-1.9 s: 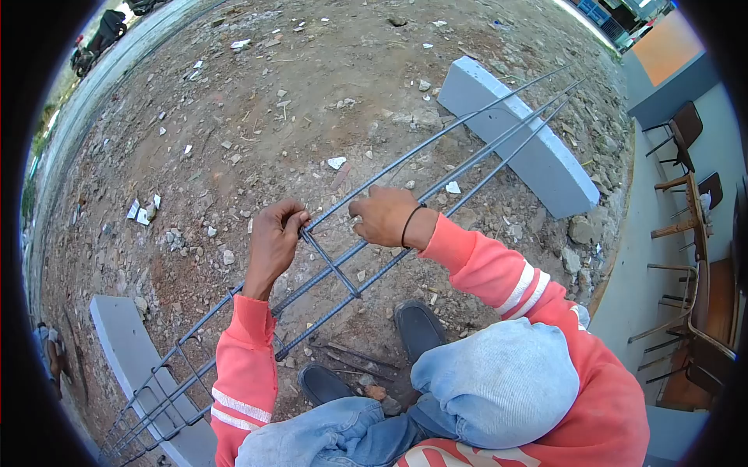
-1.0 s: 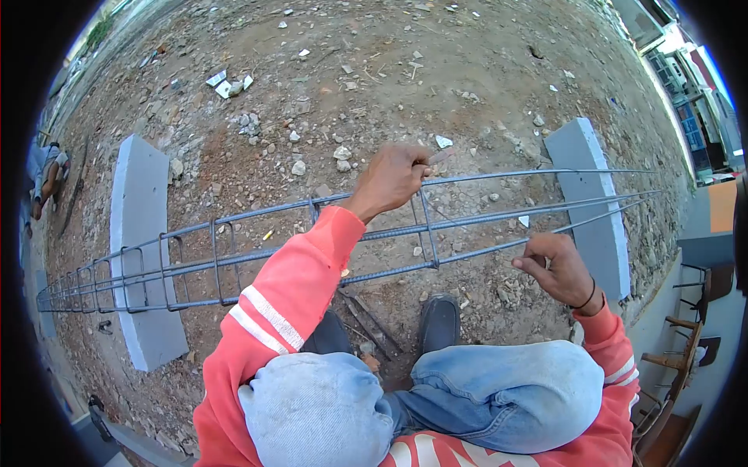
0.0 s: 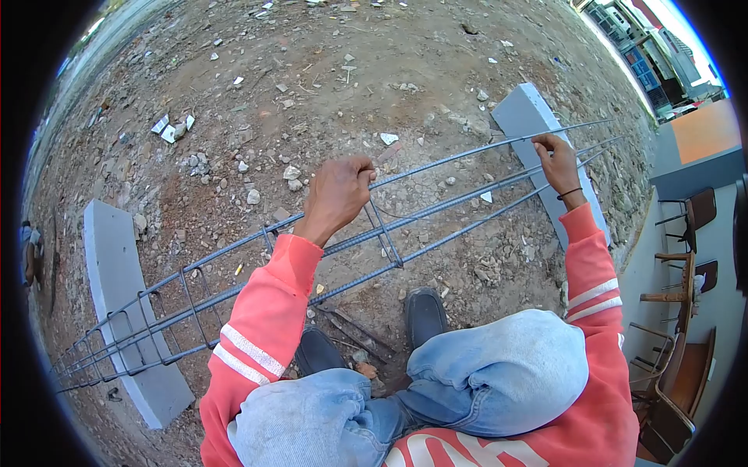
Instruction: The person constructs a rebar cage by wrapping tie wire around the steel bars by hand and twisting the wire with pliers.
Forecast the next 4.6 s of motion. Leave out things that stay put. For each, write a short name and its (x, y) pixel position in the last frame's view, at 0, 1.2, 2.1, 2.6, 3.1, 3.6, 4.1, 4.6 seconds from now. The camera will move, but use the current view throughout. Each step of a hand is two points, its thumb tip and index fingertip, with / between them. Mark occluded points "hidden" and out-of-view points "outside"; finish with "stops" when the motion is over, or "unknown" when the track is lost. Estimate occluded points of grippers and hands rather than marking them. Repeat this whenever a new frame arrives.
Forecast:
thin tie wire: (462, 161) (433, 141) hidden hidden (381, 183) (381, 191) (352, 145) (351, 157)
left hand: (370, 172)/(368, 176) (369, 173)/(365, 177) (365, 182)/(365, 180) (363, 186)/(365, 180) (366, 174)/(368, 172) (367, 173)/(367, 168) (368, 178)/(362, 154) (362, 172)/(316, 140)
right hand: (532, 144)/(528, 140) (474, 116)/(477, 117) (558, 244)/(554, 242) (430, 213)/(428, 209) (381, 206)/(371, 198) (407, 199)/(398, 199) (352, 128)/(362, 126) (356, 143)/(361, 135)

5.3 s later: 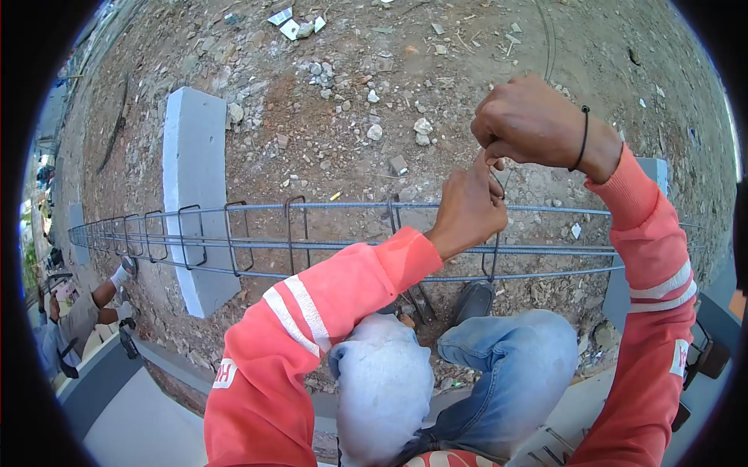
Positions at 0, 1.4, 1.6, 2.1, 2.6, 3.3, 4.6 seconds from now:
long-handled steel pliers: (420, 302) (420, 302) (420, 302) (420, 302) (420, 302) (420, 302) (436, 320)
thin tie wire: (496, 173) (480, 106) (465, 97) (435, 174) (402, 219) (451, 266) (488, 186)
left hand: (500, 201)/(493, 164) outside (612, 422)/(593, 435) (584, 201)/(572, 225) (532, 240)/(537, 235) (479, 227)/(480, 228) (474, 240)/(460, 224)
right hand: (501, 148)/(505, 139) (418, 17)/(424, 28) (401, 8)/(399, 9) (389, 175)/(384, 177) (400, 218)/(392, 213) (421, 305)/(407, 304) (419, 308)/(409, 317)

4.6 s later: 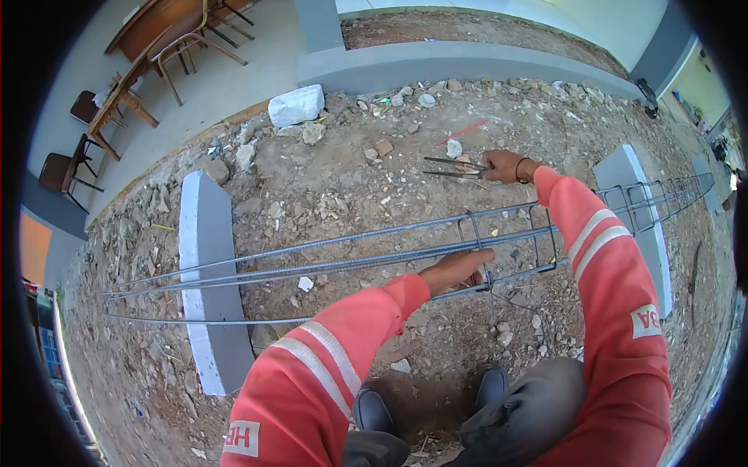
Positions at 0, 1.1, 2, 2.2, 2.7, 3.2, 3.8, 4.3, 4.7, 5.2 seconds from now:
long-handled steel pliers: (460, 169) (477, 386) (509, 325) (510, 322) (512, 326) (499, 317) (503, 344) (509, 329) (510, 326) (507, 342)
thin tie wire: (514, 304) (514, 304) (514, 304) (497, 305) (498, 307) (491, 310) (483, 323) (492, 320) (485, 313) (518, 312)
right hand: (487, 180)/(490, 170) (483, 391)/(464, 376) (512, 348)/(516, 314) (515, 344)/(520, 308) (517, 349)/(525, 311) (508, 333)/(516, 304) (488, 348)/(488, 332) (528, 354)/(528, 345) (521, 343)/(525, 336) (517, 367)/(497, 347)

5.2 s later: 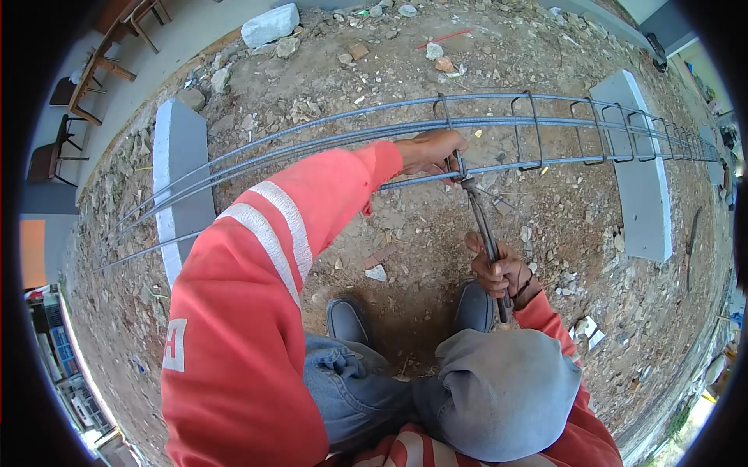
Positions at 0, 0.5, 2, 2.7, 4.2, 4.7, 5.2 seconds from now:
long-handled steel pliers: (486, 237) (497, 230) (491, 225) (487, 227) (493, 233) (486, 234) (526, 262)
thin tie wire: (497, 198) (479, 203) (485, 194) (483, 195) (477, 201) hidden hidden
left hand: (464, 150)/(458, 157) (464, 147)/(459, 154) (462, 148)/(456, 158) (462, 145)/(455, 157) (467, 144)/(461, 157) (467, 145)/(462, 154) (487, 192)/(432, 173)
right hand: (499, 271)/(476, 247) (521, 275)/(521, 261) (512, 270)/(509, 267) (495, 281)/(500, 278) (494, 289)/(507, 281) (489, 283)/(481, 296) (513, 299)/(521, 295)

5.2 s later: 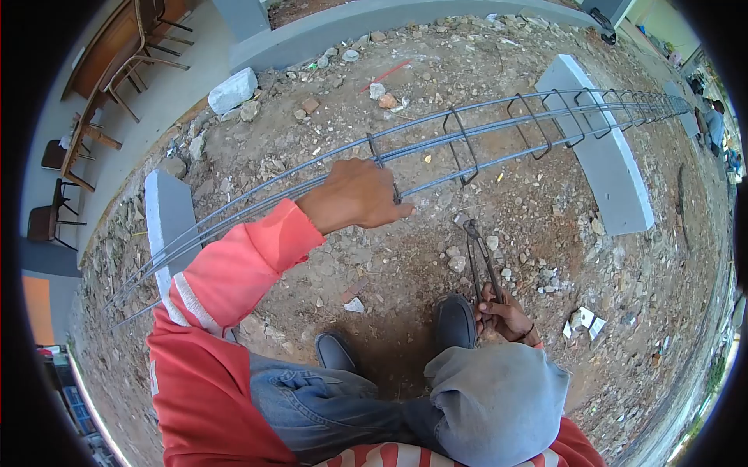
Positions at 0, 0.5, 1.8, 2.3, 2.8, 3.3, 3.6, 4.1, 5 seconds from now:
long-handled steel pliers: (483, 269) (482, 234) (401, 280) (441, 285) (478, 289) stops
thin tie wire: hidden hidden (453, 219) (529, 125) hidden hidden hidden hidden (598, 7)
left hand: (415, 212)/(368, 206) (517, 193)/(484, 188) (431, 250)/(422, 264) (512, 271)/(496, 275) unknown
right hand: (479, 306)/(489, 301) (480, 287)/(492, 285) (574, 214)/(565, 215) (590, 243)/(586, 240) unknown

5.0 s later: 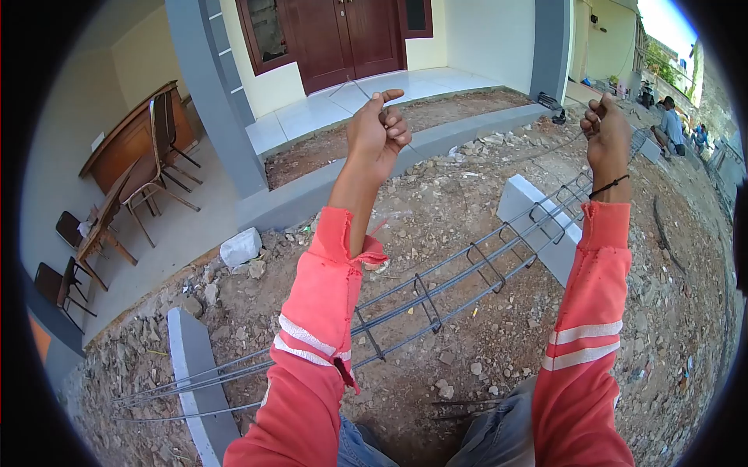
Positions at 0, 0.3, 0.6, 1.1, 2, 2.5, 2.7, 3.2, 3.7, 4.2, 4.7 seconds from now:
thin tie wire: (503, 163) (467, 206) (449, 192) (446, 182) (469, 181) (477, 194) (512, 172) (484, 272) (475, 276) (473, 281) (473, 294)
left hand: (378, 93)/(402, 95) (419, 93)/(444, 91) (406, 92)/(422, 79) (376, 72)/(385, 73) (390, 82)/(399, 79) (385, 78)/(396, 73) (407, 139)/(411, 133) (433, 273)/(431, 273) (420, 279)/(421, 280) (416, 285)/(417, 276) (433, 313)/(423, 317)
right hand: (607, 99)/(599, 101) (473, 95)/(486, 114) (424, 117)/(422, 127) (420, 131)/(432, 151) (416, 115)/(412, 131) (424, 125)/(419, 129) (483, 81)/(477, 87) (507, 267)/(514, 264) (497, 275)/(500, 274) (500, 278)/(503, 279) (502, 274)/(505, 268)

